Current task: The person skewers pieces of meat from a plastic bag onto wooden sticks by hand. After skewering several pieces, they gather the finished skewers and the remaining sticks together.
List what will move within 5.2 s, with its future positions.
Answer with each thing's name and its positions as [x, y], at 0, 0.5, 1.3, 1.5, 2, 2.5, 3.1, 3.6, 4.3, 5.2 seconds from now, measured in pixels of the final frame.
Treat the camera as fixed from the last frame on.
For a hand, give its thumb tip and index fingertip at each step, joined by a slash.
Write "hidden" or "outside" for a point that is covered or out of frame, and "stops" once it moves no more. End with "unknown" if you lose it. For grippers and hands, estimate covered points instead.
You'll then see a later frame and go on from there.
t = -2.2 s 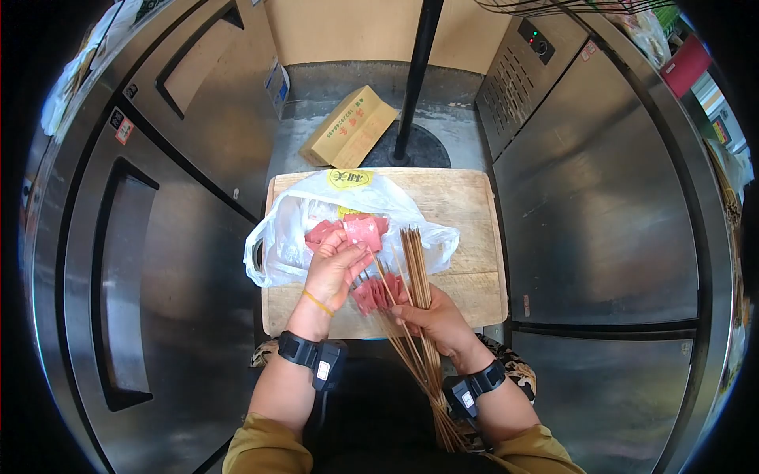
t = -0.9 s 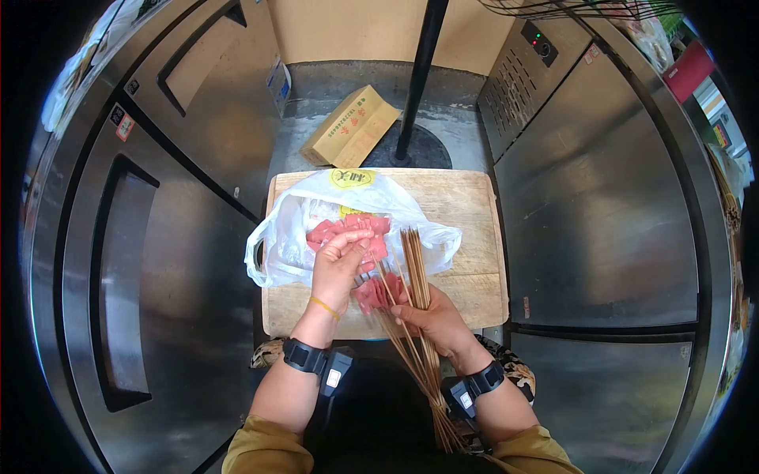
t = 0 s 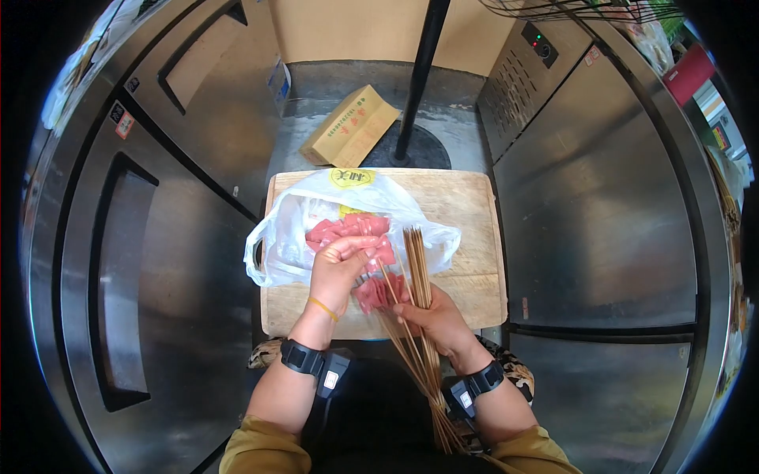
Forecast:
bundle of bare wooden sticks: [426, 326] [428, 329] [427, 331] [427, 329] [424, 329] [427, 329] [427, 329] [427, 327] [427, 328] [442, 321]
pink meat slice: [378, 254] [389, 284] [380, 289] hidden hidden hidden hidden hidden hidden hidden
pink meat slice: hidden hidden [341, 240] [349, 244] [362, 233] [363, 235] [365, 243] [371, 253] [375, 252] [379, 290]
left hand: [373, 249]/[376, 239] [386, 277]/[388, 271] [329, 251]/[327, 238] [345, 246]/[339, 238] [364, 241]/[365, 224] [363, 240]/[364, 228] [364, 243]/[367, 233] [366, 246]/[373, 244] [371, 250]/[374, 242] [379, 283]/[377, 280]
right hand: [396, 306]/[404, 298] [401, 303]/[406, 289] [402, 312]/[408, 300] [399, 314]/[406, 301] [396, 314]/[403, 301] [398, 313]/[406, 301] [397, 312]/[407, 300] [397, 312]/[406, 299] [398, 311]/[407, 298] [429, 299]/[425, 295]

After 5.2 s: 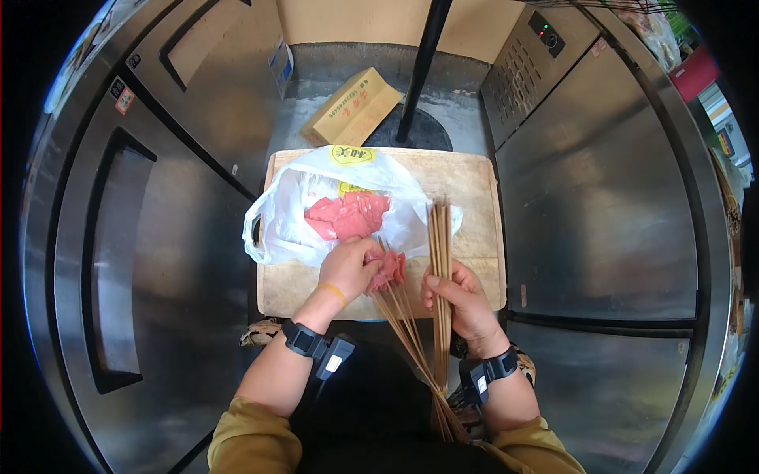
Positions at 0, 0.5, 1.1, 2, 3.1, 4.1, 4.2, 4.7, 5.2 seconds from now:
bundle of bare wooden sticks: [442, 302] [430, 309] [429, 310] [424, 310] [417, 311] [417, 309] [419, 310] [423, 310] [429, 311]
pink meat slice: [378, 270] [370, 273] [371, 273] [363, 273] hidden hidden hidden hidden hidden
pink meat slice: hidden [341, 216] [345, 214] [358, 217] [369, 224] [375, 234] [378, 235] [383, 265] [385, 268]
left hand: [378, 262]/[376, 259] [346, 229]/[340, 212] [345, 232]/[344, 209] [358, 213]/[359, 204] [368, 220]/[367, 208] [372, 225]/[375, 216] [374, 230]/[379, 222] [380, 257]/[381, 254] [380, 255]/[377, 246]
right hand: [430, 279]/[426, 275] [415, 277]/[413, 274] [415, 281]/[412, 270] [399, 282]/[402, 272] [389, 287]/[391, 261] [390, 285]/[394, 258] [394, 284]/[395, 260] [400, 285]/[403, 259] [407, 291]/[402, 275]

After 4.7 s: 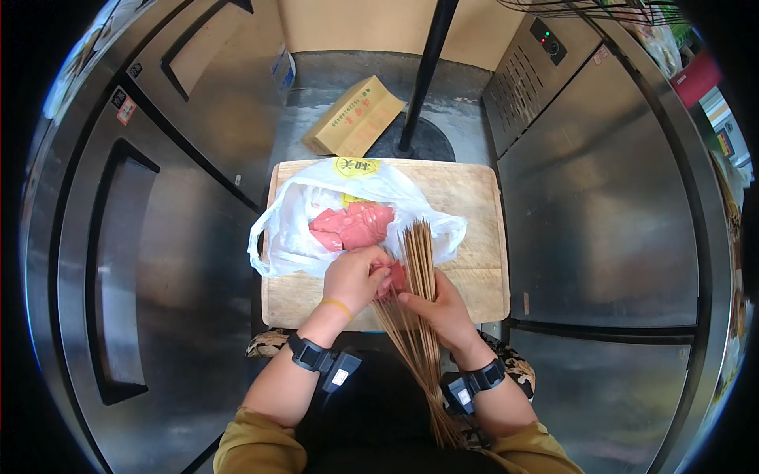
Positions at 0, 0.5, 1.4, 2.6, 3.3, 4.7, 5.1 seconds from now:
bundle of bare wooden sticks: [427, 322] [433, 324] [425, 323] [421, 323] [420, 323] [422, 323] [443, 312]
pink meat slice: hidden hidden [343, 225] [365, 231] [371, 243] [385, 278] [385, 283]
left hand: [384, 269]/[385, 267] [384, 268]/[381, 258] [348, 242]/[350, 228] [365, 233]/[363, 225] [370, 236]/[374, 229] [386, 273]/[385, 270] [381, 278]/[377, 271]
right hand: [404, 298]/[407, 272] [411, 304]/[406, 288] [404, 301]/[401, 277] [393, 304]/[393, 278] [392, 301]/[398, 282] [404, 301]/[402, 283] [431, 295]/[428, 282]

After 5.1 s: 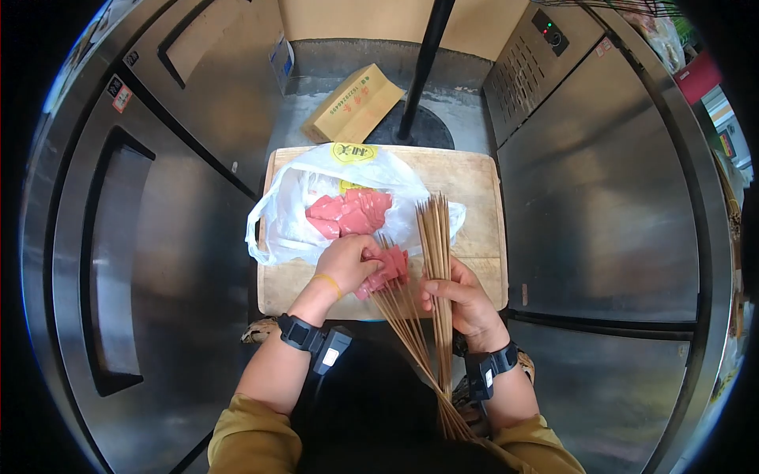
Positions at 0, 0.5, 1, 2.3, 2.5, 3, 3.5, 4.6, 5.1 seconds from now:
bundle of bare wooden sticks: [441, 300] [421, 311] stops
pink meat slice: hidden [346, 213] [348, 213] [360, 214] [361, 214] [372, 227] [371, 225] [376, 231] [378, 235]
left hand: [378, 265]/[374, 259] [351, 226]/[346, 213] [346, 221]/[344, 213] [358, 213]/[359, 199] [357, 214]/[358, 200] [370, 227]/[371, 220] [364, 220]/[364, 215] [371, 220]/[376, 214] [371, 222]/[376, 217]
right hand: [429, 283]/[426, 269] [401, 288]/[398, 265] [399, 289]/[397, 263] [387, 292]/[388, 260] [387, 292]/[389, 261] [390, 287]/[390, 262] [389, 290]/[391, 263] [394, 291]/[399, 273] [392, 286]/[400, 273]

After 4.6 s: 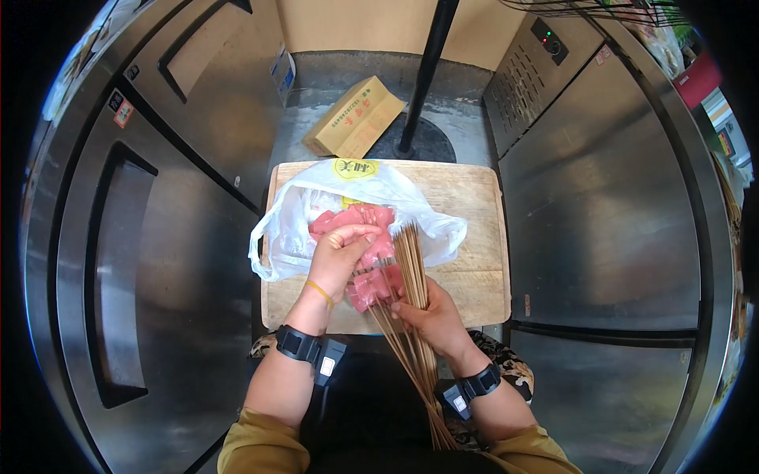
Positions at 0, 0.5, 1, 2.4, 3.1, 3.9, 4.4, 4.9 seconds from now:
pink meat slice: [378, 248] [380, 251] [389, 279] [384, 284] hidden hidden hidden hidden
pink meat slice: hidden hidden hidden [348, 225] [375, 240] [359, 222] [374, 238] [373, 243]
left hand: [373, 237]/[378, 230] [373, 239]/[378, 234] [388, 266]/[393, 261] [348, 236]/[342, 213] [372, 234]/[367, 228] [357, 224]/[350, 211] [373, 239]/[370, 227] [368, 236]/[373, 228]

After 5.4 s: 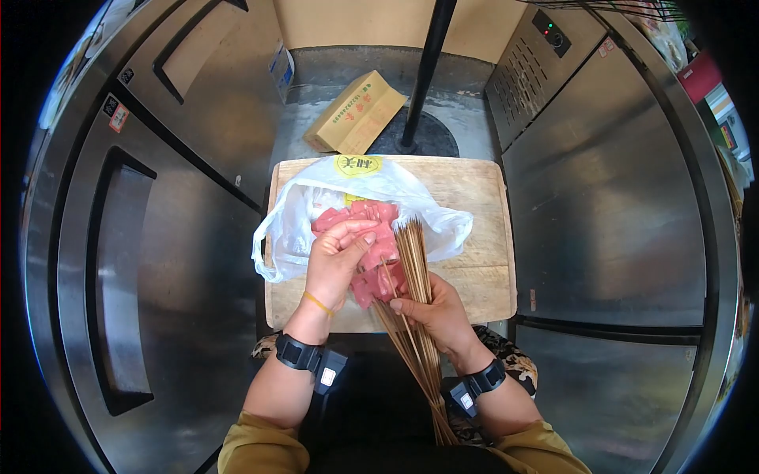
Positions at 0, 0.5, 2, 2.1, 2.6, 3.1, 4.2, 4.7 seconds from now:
pink meat slice: [378, 246] [392, 276] hidden hidden hidden hidden hidden hidden
left hand: [373, 237]/[377, 225] [388, 271]/[392, 263] [400, 280]/[402, 268] [399, 283]/[401, 270] [397, 280]/[403, 266] [407, 267]/[398, 251] [400, 260]/[394, 249] [399, 261]/[396, 250]
right hand: [395, 303]/[397, 281] [398, 300]/[399, 277] [417, 290]/[413, 285] [420, 286]/[411, 287] [428, 290]/[409, 277] [397, 296]/[392, 279] [421, 267]/[415, 270] [410, 268]/[406, 260]

